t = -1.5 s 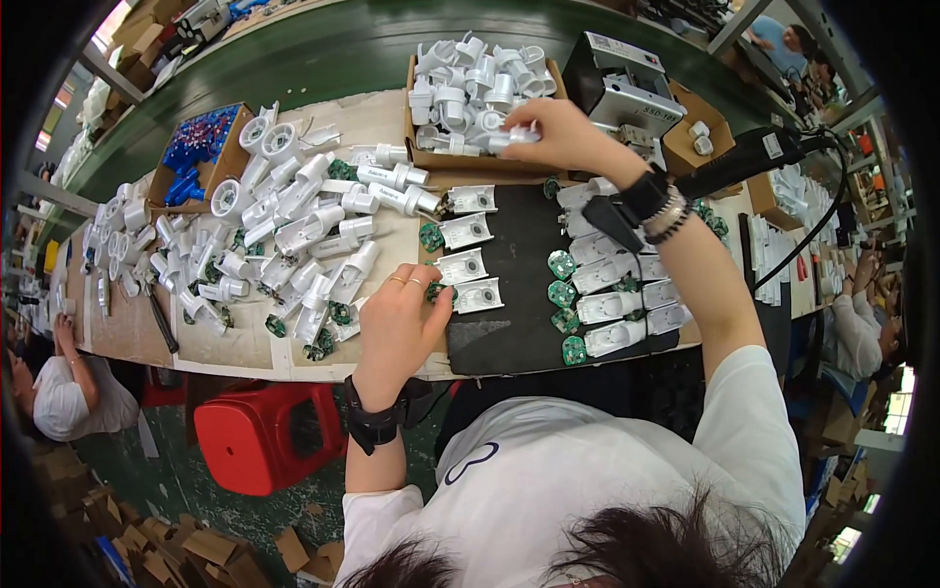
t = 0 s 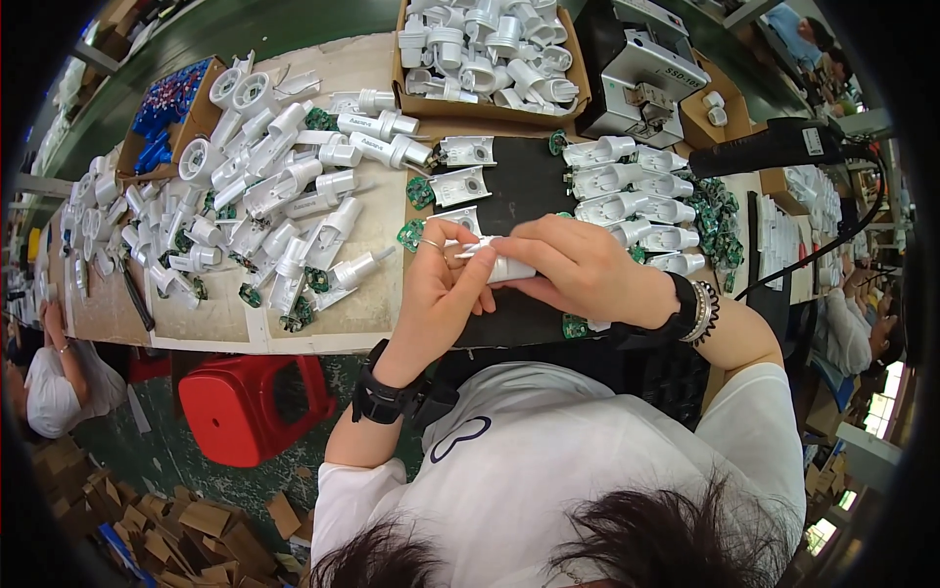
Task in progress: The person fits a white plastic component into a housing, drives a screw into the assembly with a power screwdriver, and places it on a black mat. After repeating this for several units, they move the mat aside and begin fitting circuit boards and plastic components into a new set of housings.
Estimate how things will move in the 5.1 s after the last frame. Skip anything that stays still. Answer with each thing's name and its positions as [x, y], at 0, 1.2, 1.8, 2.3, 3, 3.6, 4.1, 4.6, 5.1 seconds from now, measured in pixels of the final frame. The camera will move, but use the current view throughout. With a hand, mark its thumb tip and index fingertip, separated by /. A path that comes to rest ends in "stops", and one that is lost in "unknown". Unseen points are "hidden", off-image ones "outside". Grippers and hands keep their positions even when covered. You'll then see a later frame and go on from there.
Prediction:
white housing with circuit board: [455, 222] [455, 222] [455, 222] [455, 222] [454, 227] [461, 229] [465, 230] [467, 227] [472, 236]
white plastic nozzle component: hidden hidden hidden hidden [504, 135] [503, 218] [500, 220] [509, 217] [511, 232]
white plastic nozzle component: hidden hidden hidden hidden hidden hidden hidden [443, 85] [462, 80]
left hand: [489, 258]/[473, 244] [467, 292]/[459, 256] [480, 306]/[474, 273] [474, 302]/[496, 279] [461, 274]/[453, 243] [457, 252]/[436, 222] [471, 259]/[474, 231] [462, 250]/[478, 228] [462, 238]/[466, 212]
right hand: [521, 278]/[500, 244] [526, 277]/[494, 249] [533, 284]/[509, 264] [534, 228]/[509, 202] [520, 152]/[490, 118] [520, 228]/[496, 208] [517, 230]/[494, 207] [461, 93]/[453, 72] [475, 99]/[467, 76]

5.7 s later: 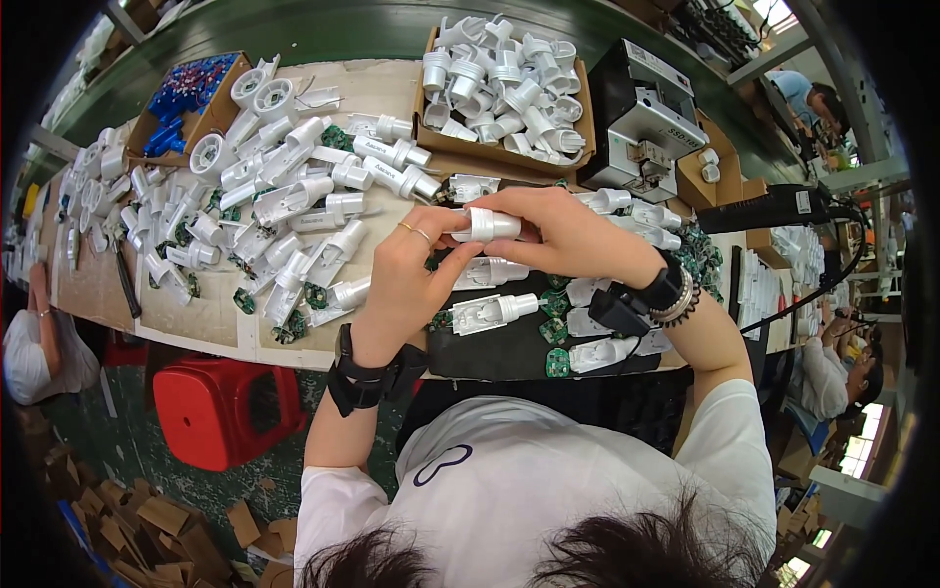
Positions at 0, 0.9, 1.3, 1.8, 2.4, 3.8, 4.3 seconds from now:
white housing with circuit board: [449, 235] [469, 241] [464, 235] [472, 234] stops
white plastic nozzle component: [491, 225] [501, 247] [508, 235] [515, 230] stops
left hand: [477, 256]/[464, 211] [452, 250]/[446, 238] [451, 252]/[449, 229] [462, 251]/[465, 221] [472, 257]/[484, 239] [467, 212]/[469, 181] [466, 219]/[468, 188]
right hand: [497, 244]/[470, 215] [522, 252]/[506, 228] [519, 254]/[499, 224] [527, 238]/[507, 216] [524, 239]/[503, 222] [543, 191]/[528, 160] [523, 208]/[510, 187]

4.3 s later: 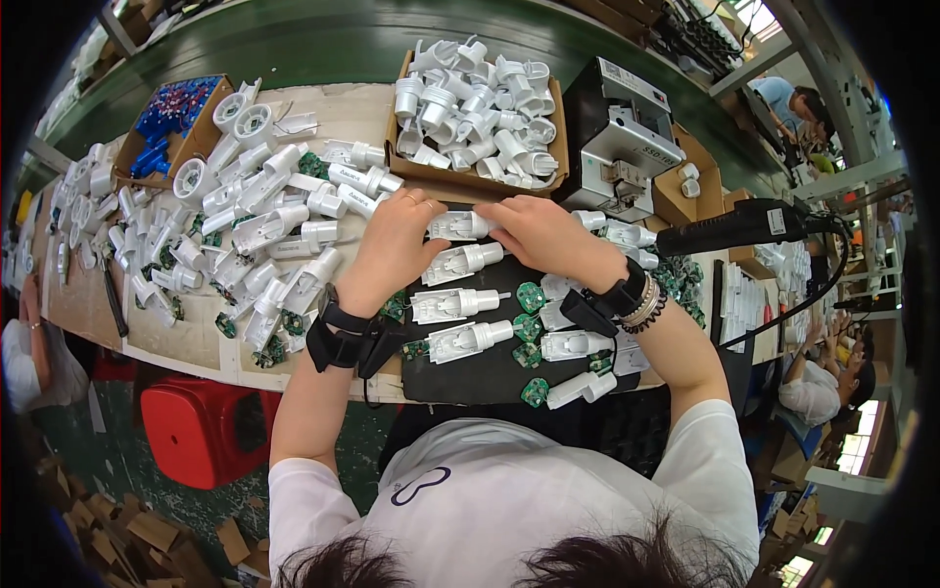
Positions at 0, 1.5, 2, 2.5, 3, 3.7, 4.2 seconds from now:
black power screwdriver: [734, 228] [739, 173] [737, 247] [603, 362] [572, 345] [714, 264] [726, 171]
left hand: [440, 245]/[442, 214] [418, 302]/[431, 273] [466, 379]/[471, 352] [477, 375]/[473, 341] [479, 368]/[469, 353] [473, 372]/[474, 345] [441, 370]/[436, 356]
right hand: [496, 233]/[484, 212] [721, 152]/[726, 134] [747, 225]/[751, 193] [505, 385]/[526, 341] [473, 364]/[493, 328] [727, 248]/[740, 203] [700, 150]/[712, 139]

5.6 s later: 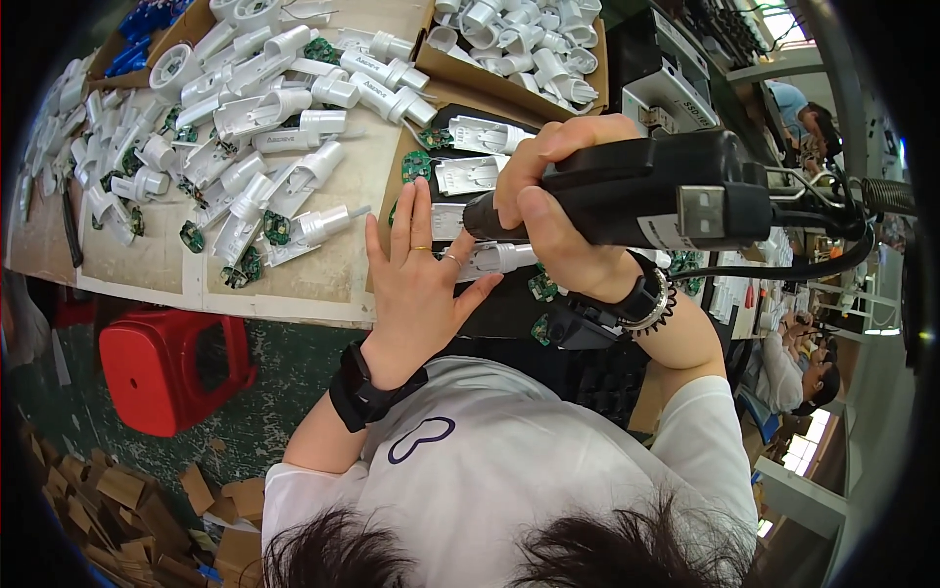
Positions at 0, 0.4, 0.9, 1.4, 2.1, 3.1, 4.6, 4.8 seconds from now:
black power screwdriver: [617, 191] [601, 196] [773, 178] [761, 141] [752, 148] [620, 125] [776, 152] [778, 143]
white housing with circuit board: [448, 222] [444, 223] [457, 221] [483, 221] stops
white housing with circuit board: [464, 176] [464, 176] [464, 176] [464, 176] [470, 173] [465, 178] [483, 178] [493, 173]
left hand: [490, 276]/[474, 227] [489, 275]/[471, 236] [487, 272]/[471, 231] [471, 250]/[449, 209] [491, 244]/[470, 190] [513, 241]/[483, 181] [500, 235]/[476, 181] [501, 230]/[477, 174]
right hand: [504, 188]/[540, 141] [487, 207]/[514, 163] [780, 156]/[788, 121] [736, 113]/[747, 105] [736, 123]/[750, 114] [524, 122]/[558, 79] [746, 115]/[762, 93] [768, 117]/[779, 108]

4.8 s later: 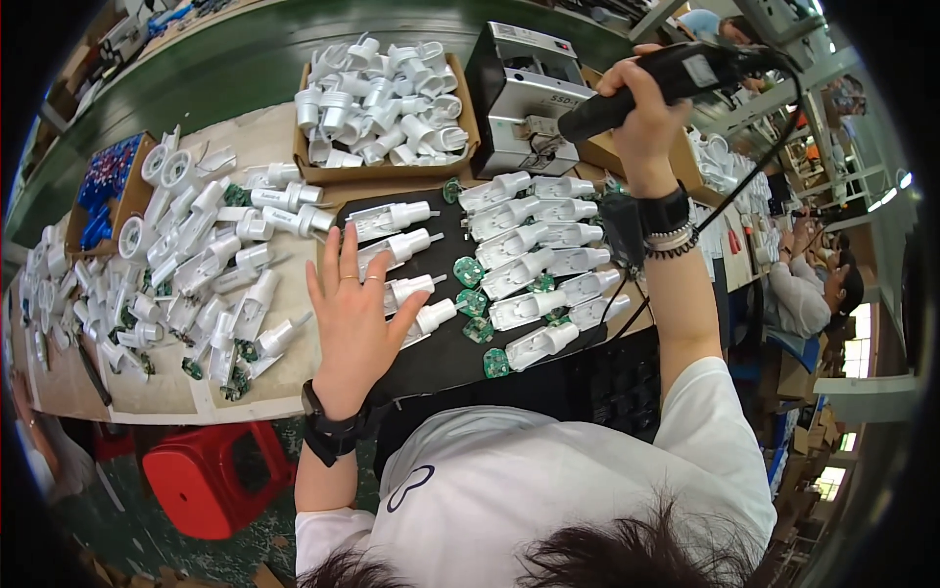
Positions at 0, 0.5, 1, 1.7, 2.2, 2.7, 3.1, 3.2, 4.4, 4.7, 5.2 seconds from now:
black mat: [458, 287] [458, 287] [458, 287] [458, 287] [458, 287] [458, 287] [458, 287] [458, 287] [472, 283] [471, 291] [467, 307]
black power screwdriver: [649, 85] [635, 104] [590, 111] [450, 110] [410, 128] [406, 136] [874, 181] [828, 200] [786, 240] stops
left hand: [420, 294]/[384, 255] [410, 290]/[380, 254] [413, 285]/[377, 248] [436, 273]/[384, 216] [439, 272]/[384, 213] [437, 273]/[384, 222] [402, 283]/[363, 233] [385, 295]/[351, 247] [320, 346]/[324, 323] [331, 352]/[314, 322] [344, 389]/[303, 354]
right hand: [625, 66]/[633, 48] [609, 90]/[618, 74] [611, 100]/[619, 79] [390, 139]/[393, 92] [357, 158]/[362, 120] [355, 172]/[351, 138] [707, 102]/[707, 81] [719, 124]/[721, 107] [609, 273]/[587, 262] [607, 279]/[584, 268] [616, 292]/[593, 275]

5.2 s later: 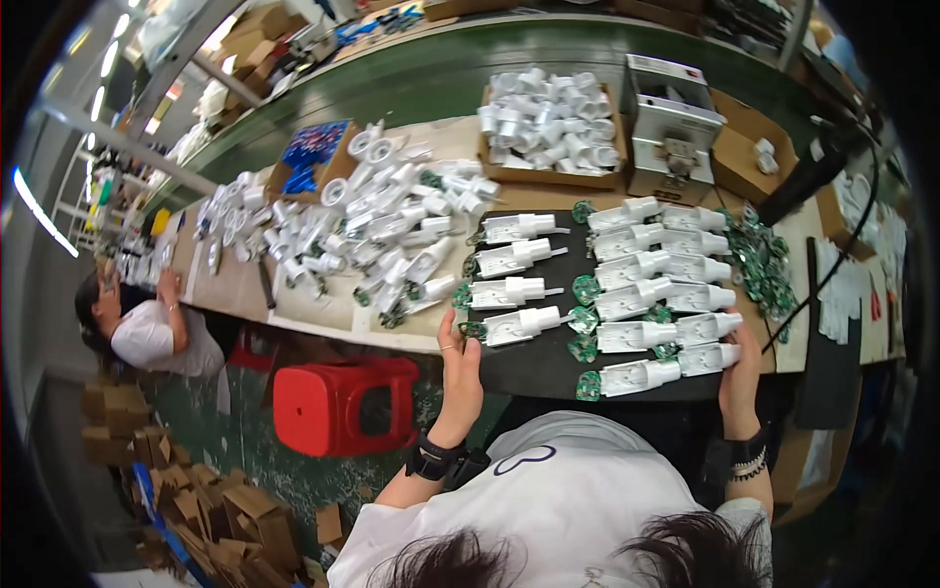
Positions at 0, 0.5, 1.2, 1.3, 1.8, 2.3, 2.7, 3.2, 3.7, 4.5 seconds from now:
black mat: [595, 301] [479, 274] [337, 276] [331, 273] [287, 287] [258, 271] [250, 250] [253, 244] [234, 271] [208, 272]
left hand: [472, 340]/[450, 306] [359, 344]/[343, 313] [253, 350]/[266, 336] [248, 346]/[262, 334] [217, 316]/[230, 314] [203, 281]/[207, 279] [210, 248]/[211, 244] [193, 234]/[192, 228] [190, 277]/[185, 270] [161, 265]/[165, 260]
right hand: [740, 325]/[724, 306] [677, 240]/[652, 221] [442, 211]/[430, 209] [424, 216]/[413, 215] [335, 253]/[343, 254] [274, 258]/[278, 262] [283, 242]/[286, 243] [332, 227]/[337, 225] [337, 214]/[363, 190] [337, 218]/[354, 195]

